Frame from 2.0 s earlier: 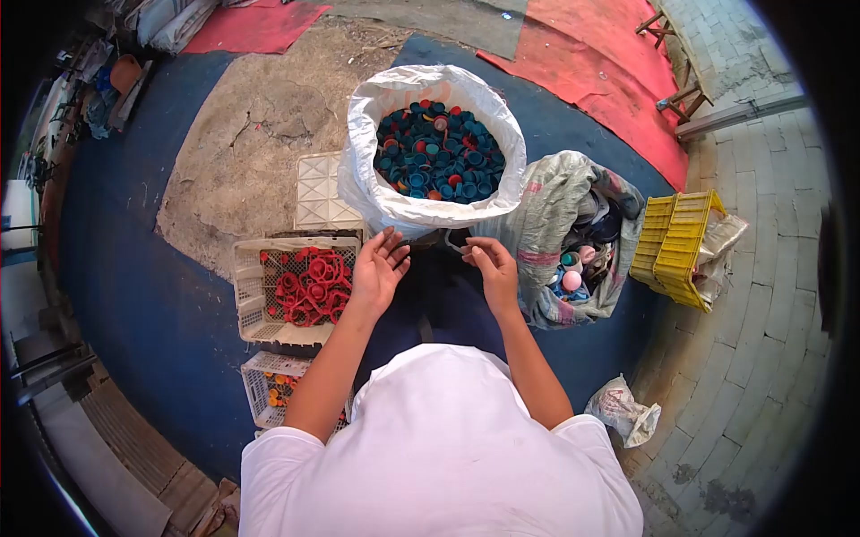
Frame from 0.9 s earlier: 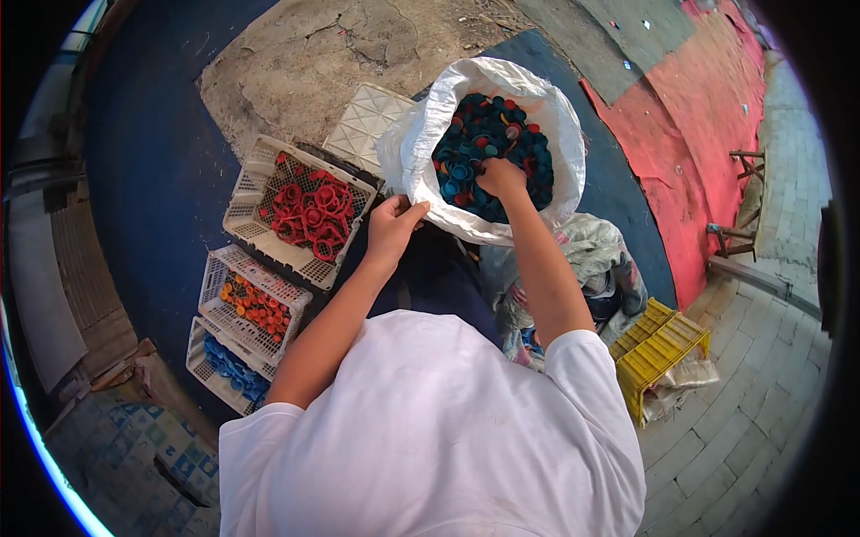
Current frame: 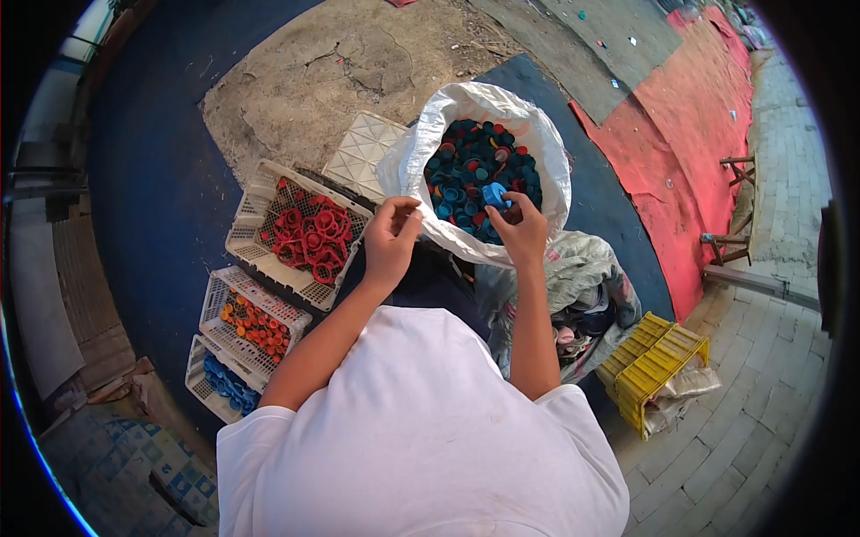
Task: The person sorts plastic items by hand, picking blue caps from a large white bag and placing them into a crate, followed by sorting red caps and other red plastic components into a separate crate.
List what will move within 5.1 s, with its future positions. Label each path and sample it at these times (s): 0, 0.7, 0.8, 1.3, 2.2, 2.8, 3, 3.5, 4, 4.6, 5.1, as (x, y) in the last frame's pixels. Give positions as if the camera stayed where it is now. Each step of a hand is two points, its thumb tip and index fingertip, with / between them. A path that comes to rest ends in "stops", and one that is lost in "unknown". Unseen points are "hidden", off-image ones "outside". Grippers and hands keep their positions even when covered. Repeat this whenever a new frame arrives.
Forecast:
first handful of blue plastic caps, with one large cap: (496, 196) (445, 211) (442, 207) (441, 207) (442, 204) (435, 212) (430, 220) (431, 215) (436, 220) (447, 205) (454, 196)
small orange plastic piece: hidden hidden hidden (453, 208) (481, 202) (486, 169) (488, 160) (491, 140) stops
left hand: (419, 216)/(416, 203) (437, 186)/(457, 186) (435, 182)/(455, 182) (438, 175)/(461, 173) (436, 173)/(449, 182) (432, 180)/(445, 192) (428, 189)/(436, 200) (432, 192)/(436, 196) (436, 197)/(441, 201) (437, 181)/(454, 179) (438, 165)/(464, 164)
right hand: (489, 211)/(503, 198) (481, 230)/(486, 209) (496, 210)/(498, 193) (474, 207)/(467, 199) (495, 197)/(491, 201) (487, 168)/(493, 164) (473, 146)/(472, 140) (444, 221)/(436, 187) (451, 223)/(447, 206) (488, 199)/(492, 187) (452, 222)/(464, 185)

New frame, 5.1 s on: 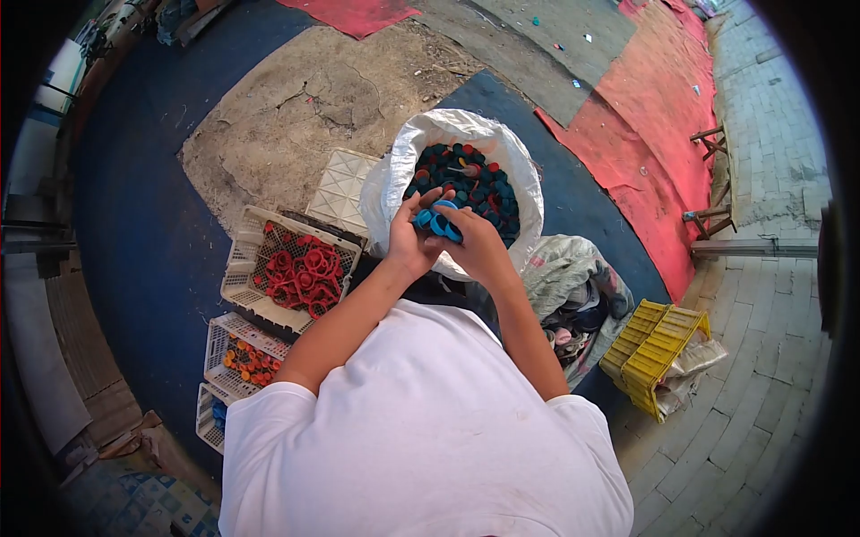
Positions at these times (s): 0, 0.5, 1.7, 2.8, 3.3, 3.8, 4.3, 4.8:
first handful of blue plastic caps, with one large cap: (433, 220) (426, 223) (418, 231) (418, 230) (423, 233) (423, 236) (437, 226) (451, 216)
left hand: (414, 194)/(438, 189) (409, 195)/(429, 187) (404, 209)/(423, 195) (406, 208)/(428, 199) (414, 209)/(433, 201) (413, 212)/(432, 203) (425, 202)/(445, 194) (434, 190)/(457, 186)
right hand: (434, 244)/(440, 209) (418, 249)/(426, 206) (494, 190)/(494, 169) (496, 193)/(499, 189) (491, 212)/(490, 210) (499, 212)/(497, 207) (493, 219)/(496, 208) (461, 229)/(464, 207)

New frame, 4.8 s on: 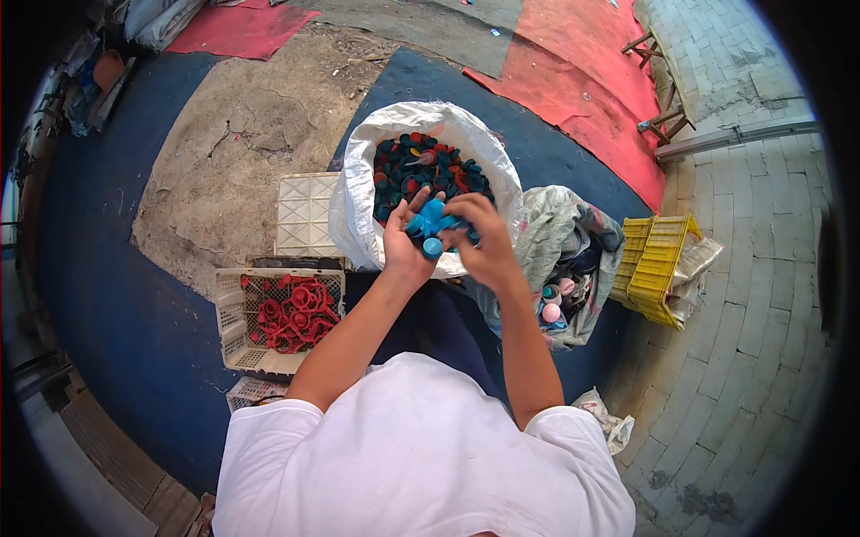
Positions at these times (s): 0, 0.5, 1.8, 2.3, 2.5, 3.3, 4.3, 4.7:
first handful of blue plastic caps, with one large cap: (433, 224) (424, 214) (449, 204) (369, 308) (354, 359) (374, 528) (327, 535) (313, 519)
left hand: (404, 201)/(426, 188) (404, 189)/(422, 175) (401, 187)/(430, 151) (325, 323)/(330, 279) (319, 378)/(313, 344) (369, 536)/(353, 533) outside (310, 528)/(302, 519)
right hand: (448, 236)/(445, 214) (446, 233)/(430, 211) (504, 189)/(475, 159) (396, 278)/(366, 258) (369, 330)/(340, 315) (363, 524)/(352, 522) (316, 533)/(312, 528) (303, 516)/(300, 508)

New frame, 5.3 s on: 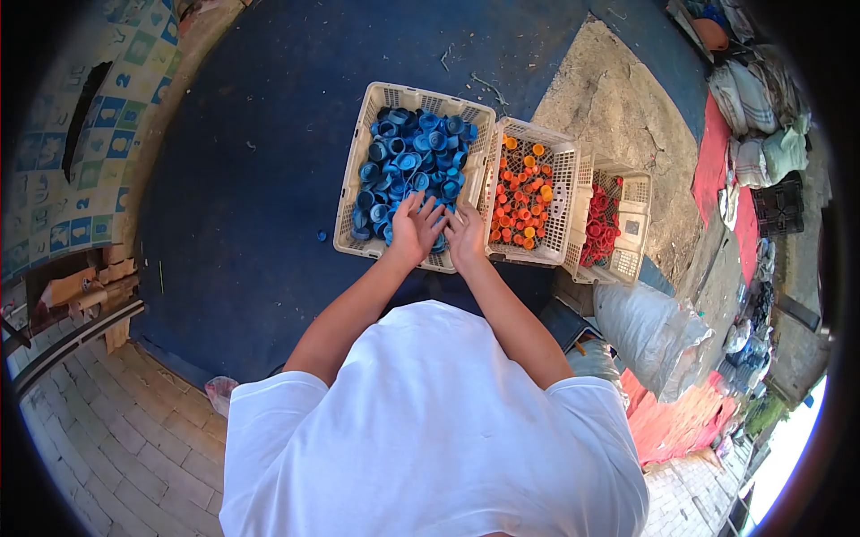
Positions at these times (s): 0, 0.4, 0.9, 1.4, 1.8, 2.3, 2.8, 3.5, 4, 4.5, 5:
left hand: (411, 194)/(423, 191) (388, 204)/(408, 201) (431, 209)/(451, 212) (534, 282)/(546, 292) (614, 361)/(615, 369) (647, 361)/(646, 367) (683, 354)/(674, 354) stops
right hand: (464, 205)/(462, 201) (464, 221)/(455, 221) (485, 261)/(480, 253) (567, 337)/(567, 329) (592, 405)/(593, 399) (617, 403)/(618, 398) (664, 396)/(664, 394) (671, 378)/(676, 374) (652, 371)/(662, 365) stops

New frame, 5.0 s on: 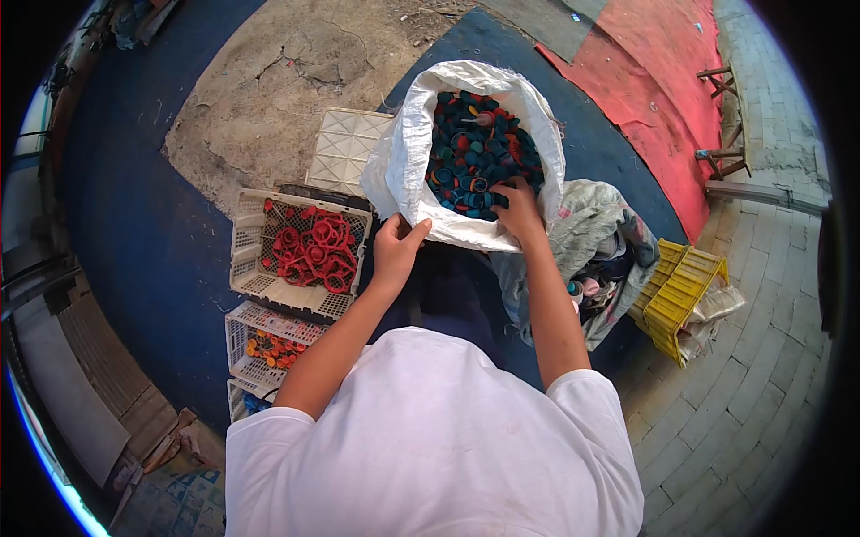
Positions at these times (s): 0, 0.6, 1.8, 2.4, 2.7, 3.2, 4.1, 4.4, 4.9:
second handful of blue plastic caps: (499, 200) (517, 191) (498, 192) (503, 195) (512, 194) (510, 192) (483, 204) (461, 215) (346, 357)
left hand: (428, 221)/(424, 222) (477, 202)/(472, 186) (483, 164)/(498, 158) (485, 171)/(503, 163) (492, 171)/(509, 158) (488, 162)/(500, 144) (445, 183)/(466, 160) (412, 202)/(431, 170) (312, 373)/(305, 343)
right hand: (495, 210)/(493, 190) (516, 194)/(518, 175) (491, 202)/(506, 179) (529, 194)/(526, 175) (550, 186)/(534, 166) (556, 183)/(538, 151) (524, 186)/(502, 162) (508, 192)/(476, 164) (351, 341)/(324, 318)

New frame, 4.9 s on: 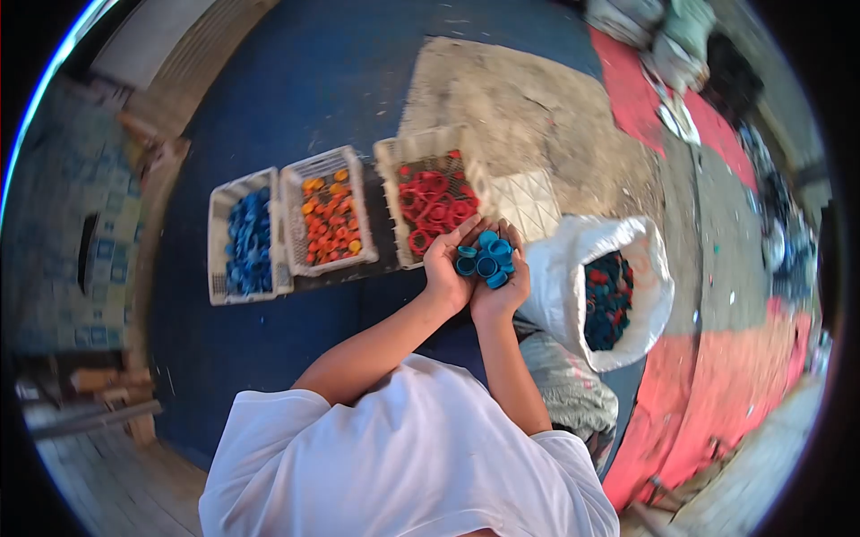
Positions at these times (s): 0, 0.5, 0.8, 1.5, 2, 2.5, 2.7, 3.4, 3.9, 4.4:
second handful of blue plastic caps: (485, 259) (281, 341) (243, 353) (196, 283) (190, 265) (183, 259) (182, 258) hidden hidden hidden
left hand: (456, 234)/(478, 218) (255, 338)/(262, 316) (224, 354)/(227, 333) (182, 288)/(187, 273) (177, 268)/(185, 257) (174, 257)/(184, 250) (171, 256)/(181, 248) (172, 262)/(190, 258) (172, 254)/(182, 249) (192, 263)/(197, 263)
right hand: (517, 255)/(509, 228) (287, 325)/(284, 306) (242, 333)/(241, 322) (200, 263)/(197, 264) (193, 248)/(195, 248) (184, 243)/(186, 242) (181, 243)/(191, 240) (186, 254)/(200, 253) (194, 256)/(199, 256) (219, 286)/(220, 281)

